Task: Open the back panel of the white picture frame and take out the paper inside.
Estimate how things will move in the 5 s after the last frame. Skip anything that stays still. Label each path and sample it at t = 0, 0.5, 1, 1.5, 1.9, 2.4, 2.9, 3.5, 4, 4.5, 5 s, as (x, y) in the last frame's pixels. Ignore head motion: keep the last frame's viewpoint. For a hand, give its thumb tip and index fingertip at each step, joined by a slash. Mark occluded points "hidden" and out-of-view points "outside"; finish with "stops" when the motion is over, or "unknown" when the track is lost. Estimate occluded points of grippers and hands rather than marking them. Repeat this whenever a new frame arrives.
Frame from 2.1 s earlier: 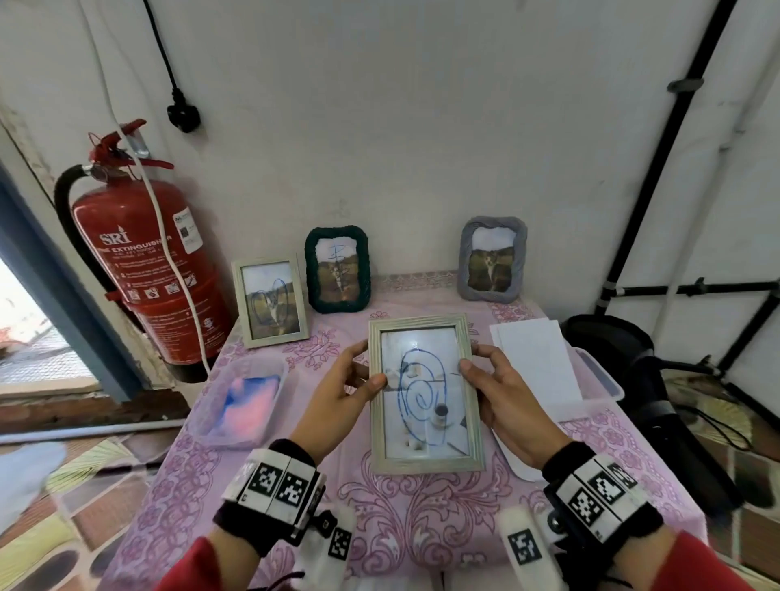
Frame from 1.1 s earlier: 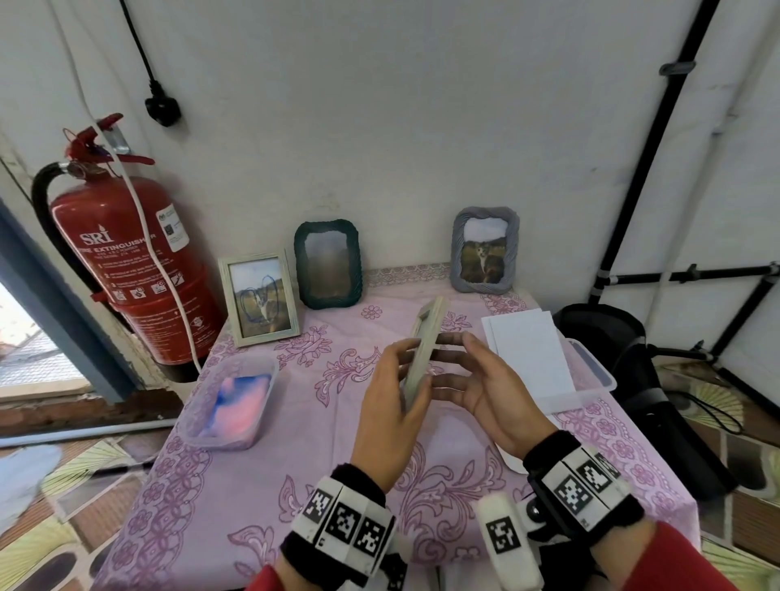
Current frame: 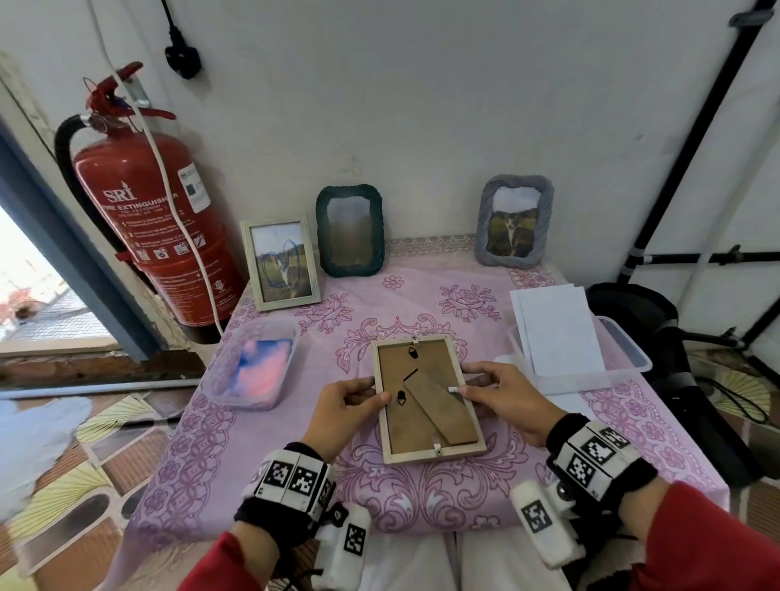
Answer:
left hand: (386, 394)/(384, 379) (394, 420)/(392, 399) (392, 411)/(375, 390) (390, 400)/(375, 392) (385, 401)/(376, 393) (384, 401)/(374, 392) (385, 399)/(374, 392) (407, 415)/(408, 394) (421, 481)/(438, 433) (419, 481)/(412, 454) (419, 482)/(412, 463)
right hand: (457, 388)/(452, 368) (450, 404)/(452, 375) (448, 401)/(452, 372) (445, 397)/(454, 372) (449, 391)/(457, 374) (454, 385)/(458, 373) (455, 385)/(460, 374) (449, 360)/(442, 347) (417, 357)/(426, 347) (419, 360)/(424, 347) (424, 361)/(420, 346)

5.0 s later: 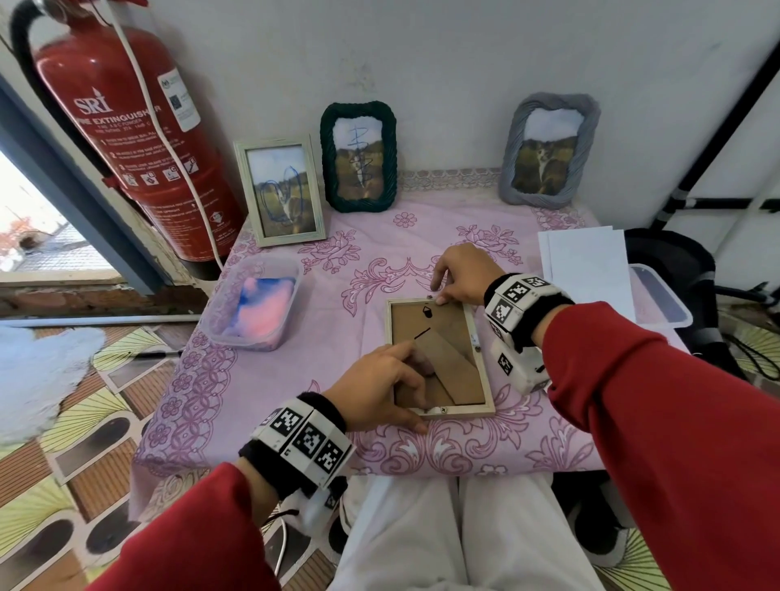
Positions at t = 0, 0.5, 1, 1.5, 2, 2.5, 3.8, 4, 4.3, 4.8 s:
brown back panel with stand: (436, 356) (436, 356) (438, 356) (436, 356) (435, 353) (436, 349) (335, 353) stops
left hand: (426, 430)/(419, 411) (426, 427)/(423, 410) (429, 422)/(429, 405) (395, 375)/(392, 348) (415, 374)/(394, 342) (413, 375)/(400, 349) (305, 374)/(301, 351) (301, 378)/(298, 355) (364, 349)/(364, 334) (407, 327)/(391, 308)
right hand: (436, 306)/(433, 290) (439, 303)/(435, 295) (455, 303)/(437, 296) (430, 375)/(454, 343) (433, 370)/(444, 333) (449, 360)/(454, 328) (471, 368)/(472, 326) stops

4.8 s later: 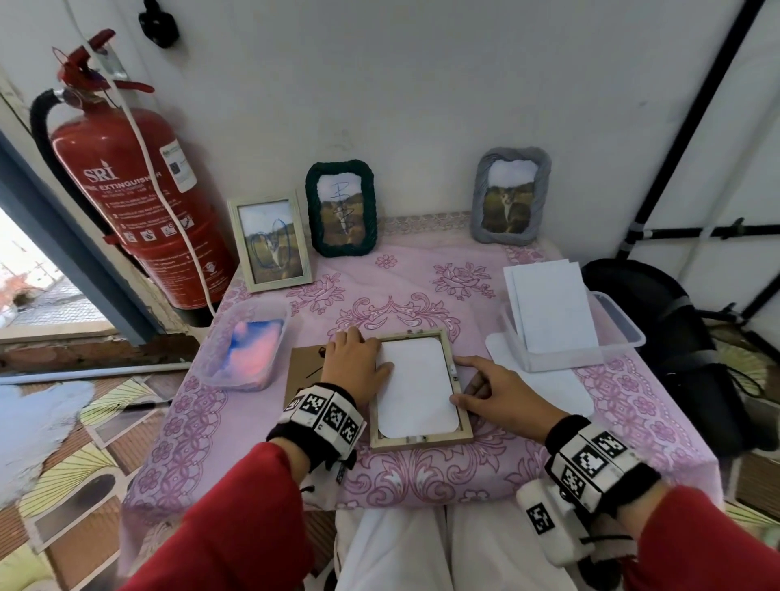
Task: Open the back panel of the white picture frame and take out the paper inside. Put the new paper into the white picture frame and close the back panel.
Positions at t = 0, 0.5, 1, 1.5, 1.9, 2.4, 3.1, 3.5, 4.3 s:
photo paper with rounded corners: (416, 388) (417, 387) (419, 381) (411, 353) (466, 357) (525, 371) (535, 382) stops
left hand: (390, 360)/(374, 343) (401, 355)/(378, 335) (389, 375)/(394, 324) (380, 360)/(369, 308) (434, 360)/(418, 324) (495, 371)/(478, 335) (517, 392)/(498, 351) (509, 342)/(509, 321) (541, 325)/(525, 294)
right hand: (450, 395)/(450, 354) (451, 394)/(451, 353) (451, 394)/(451, 354) (479, 370)/(466, 346) (593, 355)/(574, 352) (607, 342)/(588, 338) (604, 353)/(583, 354) (611, 337)/(586, 330) (595, 320)/(605, 302)

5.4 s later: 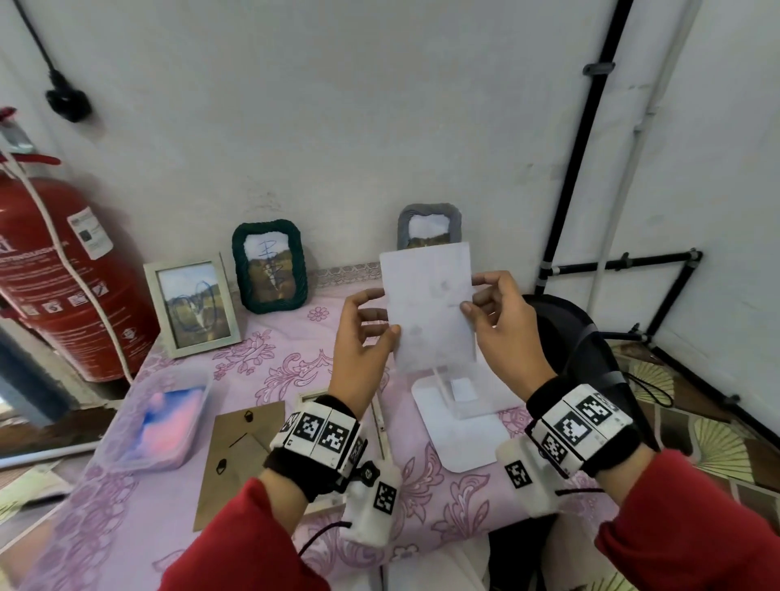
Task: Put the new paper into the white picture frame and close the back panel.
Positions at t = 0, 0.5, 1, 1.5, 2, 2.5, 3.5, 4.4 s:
white rectangular paper: (429, 307) (347, 383) (321, 429) (324, 445) (328, 446) (329, 446) stops
left hand: (395, 327)/(384, 294) (329, 379)/(310, 329) (308, 427)/(288, 357) (316, 447)/(295, 377) (324, 452)/(298, 387) (324, 451)/(303, 389) (256, 474)/(232, 435) (250, 454)/(219, 416)
right hand: (468, 302)/(473, 283) (383, 371)/(391, 300) (361, 406)/(353, 345) (369, 422)/(360, 366) (359, 430)/(361, 371) (359, 434)/(361, 376) (375, 426)/(375, 379) (377, 437)/(377, 387)

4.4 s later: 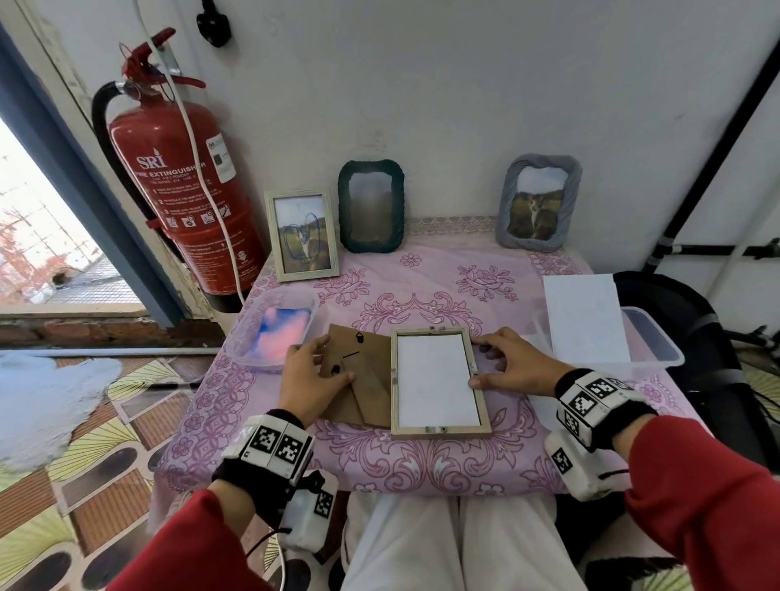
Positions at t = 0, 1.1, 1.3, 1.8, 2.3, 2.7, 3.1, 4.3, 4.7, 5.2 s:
brown back panel with stand: (357, 375) (409, 362) (423, 370) (439, 374) stops
left hand: (352, 373)/(326, 335) (388, 356)/(378, 335) (401, 365)/(389, 345) (417, 372)/(401, 354) (415, 375)/(400, 358) (415, 381)/(398, 344) (395, 361)/(393, 354) stops
right hand: (470, 382)/(472, 337) (470, 381)/(472, 337) (470, 382)/(471, 338) (471, 383)/(470, 340) (470, 382)/(471, 340) (471, 382)/(471, 341) (473, 360)/(472, 343) (465, 363)/(472, 345) (476, 359)/(471, 345) (470, 358)/(471, 344)

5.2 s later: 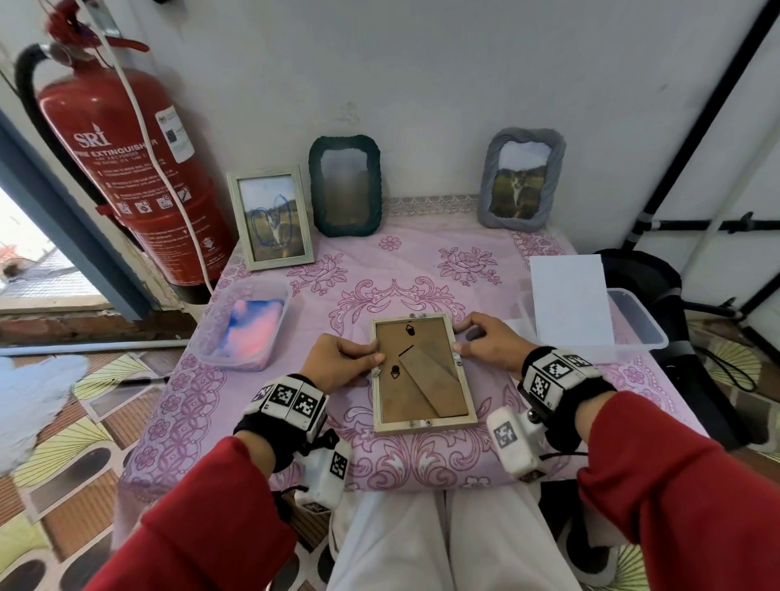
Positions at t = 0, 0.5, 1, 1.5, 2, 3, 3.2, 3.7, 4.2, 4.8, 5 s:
left hand: (380, 355)/(379, 347) (383, 356)/(382, 350) (387, 358)/(385, 351) (386, 356)/(382, 350) (387, 382)/(382, 363) (383, 379)/(388, 369) (385, 376)/(387, 367) (414, 435)/(415, 409) (418, 430)/(416, 411) (423, 412)/(416, 398) (426, 419)/(412, 404)
right hand: (454, 346)/(455, 331) (451, 347)/(457, 330) (445, 348)/(456, 329) (443, 346)/(457, 324) (447, 368)/(448, 352) (451, 366)/(445, 364) (451, 361)/(445, 363) (421, 334)/(417, 305) (418, 337)/(422, 319) (430, 338)/(424, 313) (429, 337)/(423, 315)

